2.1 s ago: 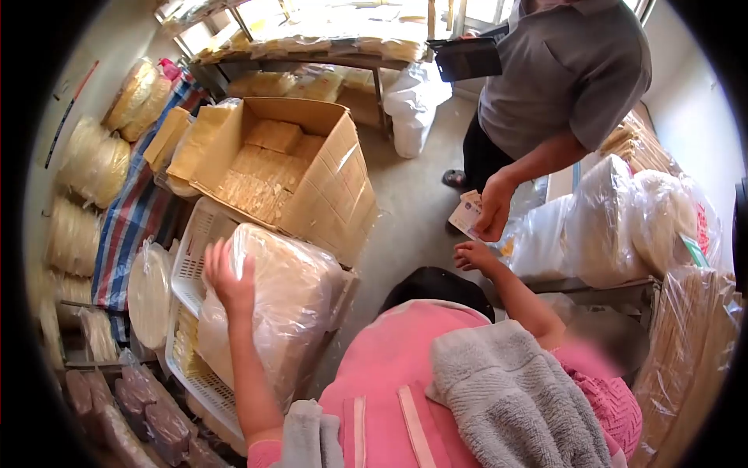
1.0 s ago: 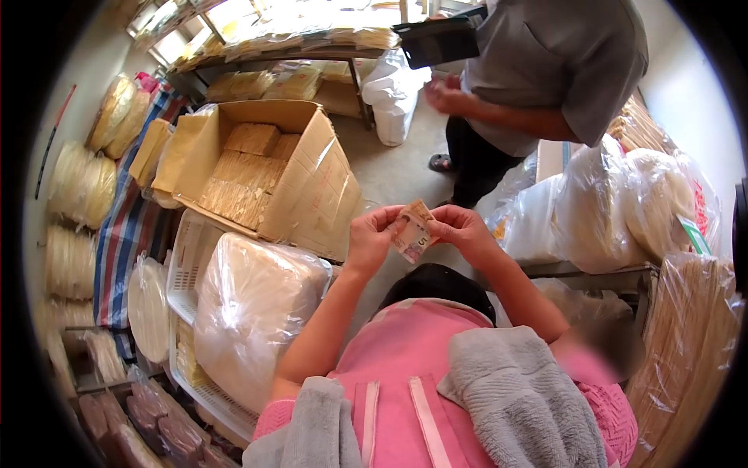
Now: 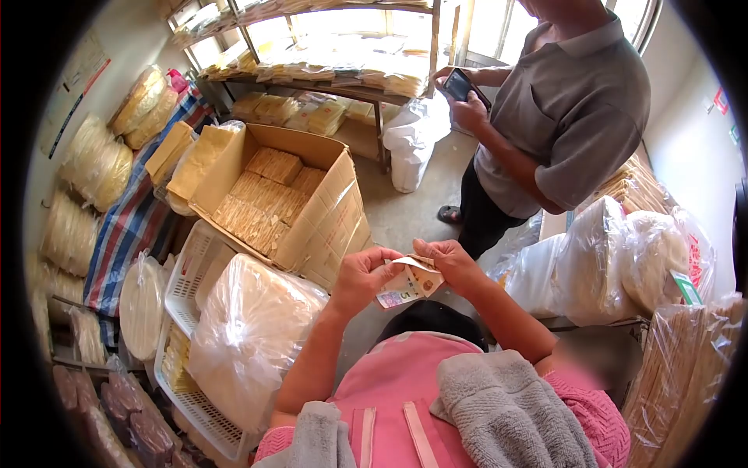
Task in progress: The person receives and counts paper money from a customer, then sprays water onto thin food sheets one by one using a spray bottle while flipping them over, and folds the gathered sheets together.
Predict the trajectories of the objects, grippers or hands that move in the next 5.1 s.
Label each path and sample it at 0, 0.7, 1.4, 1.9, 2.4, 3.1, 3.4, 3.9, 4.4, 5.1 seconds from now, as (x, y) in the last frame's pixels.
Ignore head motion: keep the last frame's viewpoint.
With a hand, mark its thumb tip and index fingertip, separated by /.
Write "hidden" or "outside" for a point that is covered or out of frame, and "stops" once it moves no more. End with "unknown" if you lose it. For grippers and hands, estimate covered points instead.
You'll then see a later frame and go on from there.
paper banknotes: (410, 281) (410, 278) (412, 281) (408, 286) (385, 294) (375, 304) (370, 296) (340, 294) (343, 303) (359, 307)
left hand: (400, 262)/(401, 260) (385, 261)/(387, 263) (338, 256)/(339, 262) (336, 268)/(324, 283) (349, 282)/(341, 298) (368, 309)/(358, 299) (342, 295)/(341, 300) (315, 299)/(323, 291) (341, 308)/(343, 288) (373, 322)/(380, 314)
right hand: (420, 241)/(416, 264) (414, 240)/(415, 255) (421, 223)/(384, 271) (399, 267)/(389, 276) (379, 305)/(376, 304) (350, 281)/(363, 281) (359, 300)/(354, 288) (343, 318)/(344, 314) (345, 316)/(342, 316) (354, 298)/(349, 295)

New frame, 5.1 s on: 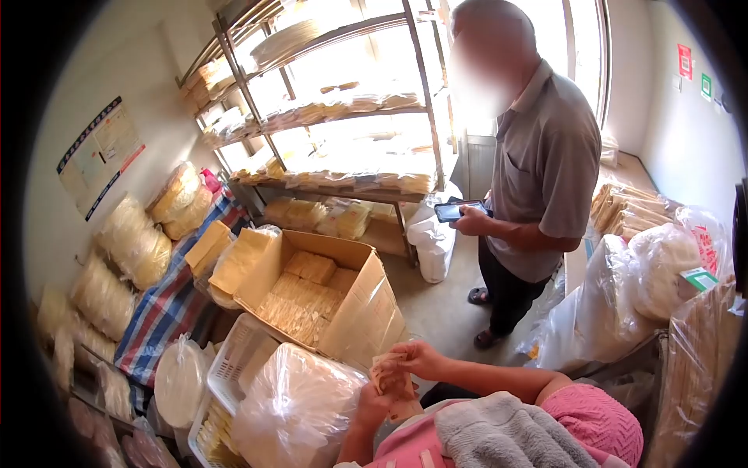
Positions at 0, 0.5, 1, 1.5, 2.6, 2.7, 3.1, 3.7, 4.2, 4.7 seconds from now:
paper banknotes: (392, 377) (395, 387) (391, 385) (377, 384) (391, 382) (393, 386) (383, 415) (341, 427) (363, 419) (372, 415)
left hand: (401, 382)/(407, 377) (404, 394)/(407, 396) (402, 391)/(406, 394) (385, 389)/(391, 393) (403, 398)/(408, 396) (403, 402)/(407, 399) (395, 430)/(400, 429) (361, 436)/(366, 434) (383, 424)/(385, 420) (391, 424)/(394, 421)
right hand: (385, 365)/(381, 365) (334, 241)/(323, 192) (223, 94)/(219, 38) (340, 328)/(333, 320) (378, 376)/(365, 395) (379, 381)/(366, 399) (371, 408)/(357, 424) (362, 385)/(344, 342) (474, 335)/(423, 304) (575, 299)/(563, 262)

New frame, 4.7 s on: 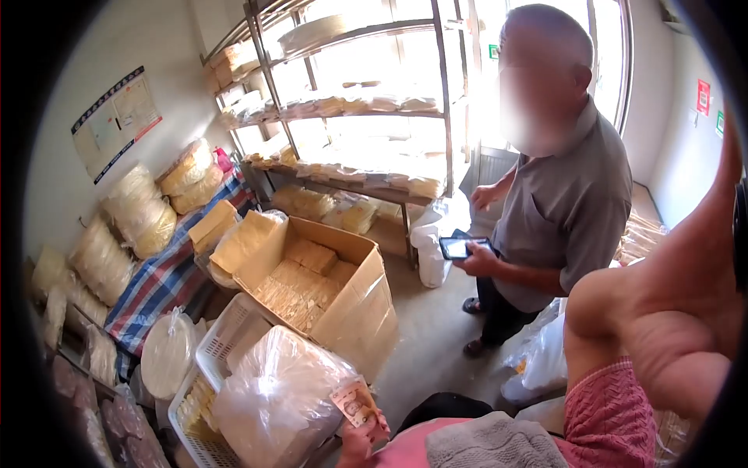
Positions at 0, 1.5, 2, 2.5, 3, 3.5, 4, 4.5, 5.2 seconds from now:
paper banknotes: (355, 402) (331, 466) hidden hidden hidden hidden hidden hidden hidden
left hand: (373, 414)/(376, 412) outside unknown
right hand: (553, 286)/(540, 246) (282, 327)/(275, 324) unknown

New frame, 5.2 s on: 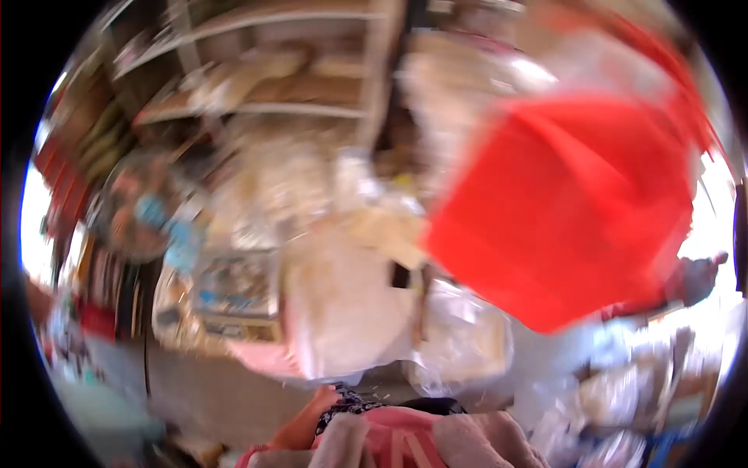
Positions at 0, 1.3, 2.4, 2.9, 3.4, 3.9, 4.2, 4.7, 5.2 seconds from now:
left hand: (339, 396)/(335, 390) (511, 356)/(508, 352) (606, 286)/(604, 285) unknown
right hand: (467, 414)/(467, 412) (558, 398)/(556, 397) (622, 357)/(619, 359) (648, 337)/(645, 338) (659, 319)/(657, 320) (665, 305)/(663, 306) (670, 281)/(669, 281) (702, 247)/(702, 245) (703, 234)/(704, 231)

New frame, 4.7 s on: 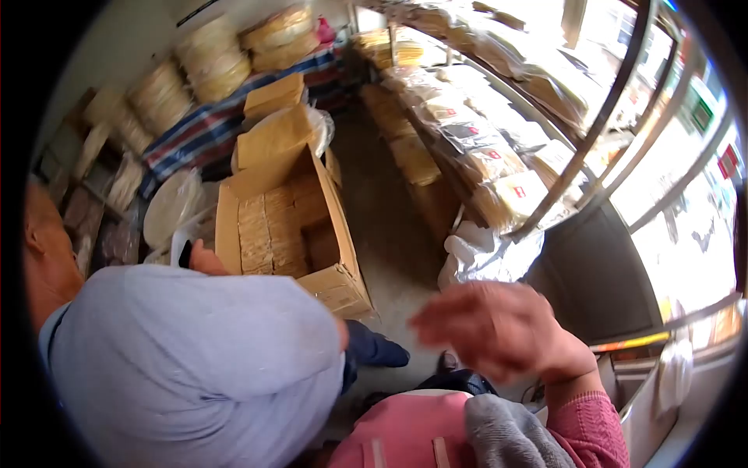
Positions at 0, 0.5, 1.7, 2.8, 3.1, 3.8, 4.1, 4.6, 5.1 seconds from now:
left hand: (353, 393)/(350, 389) (370, 354)/(367, 354) (333, 149)/(331, 152) (270, 96)/(268, 105) (266, 94)/(259, 105) (270, 93)/(265, 103) (274, 95)/(266, 102) (310, 83)/(300, 87) (328, 92)/(325, 96)
right hand: (451, 339)/(437, 326) (428, 162)/(370, 123) outside (290, 71)/(287, 68) (292, 74)/(291, 73) (288, 72)/(289, 74) (293, 77)/(293, 79) (323, 22)/(327, 18) (321, 20)/(323, 21)

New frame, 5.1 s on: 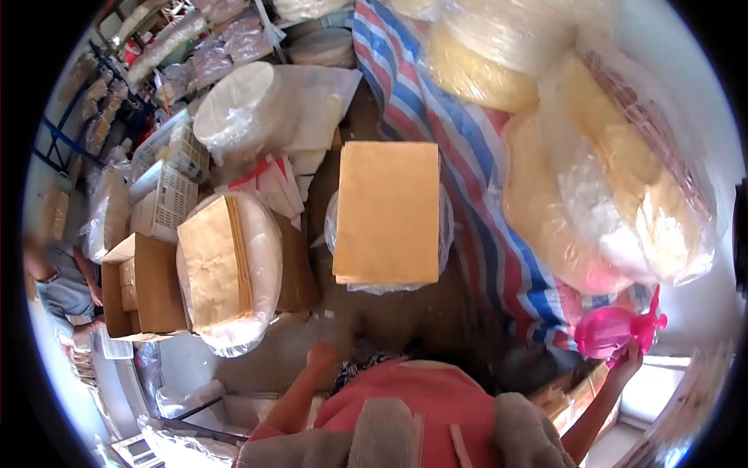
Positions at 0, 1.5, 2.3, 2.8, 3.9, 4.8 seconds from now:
pink spray bottle: (612, 331) (523, 337) (468, 268) (273, 304) (423, 330) (487, 332)
single thin tan food sheet: hidden (390, 212) (269, 168) (165, 220) (209, 265) (219, 260)
left hand: (335, 355)/(332, 345) (392, 282)/(401, 253) (215, 224)/(215, 211) (147, 270)/(148, 260) (203, 315)/(206, 316) (388, 277)/(387, 253)
right hand: (636, 336)/(630, 343) (548, 323)/(539, 343) (543, 285)/(517, 300) (305, 288)/(302, 315) (466, 309)/(445, 319) (514, 306)/(502, 326)

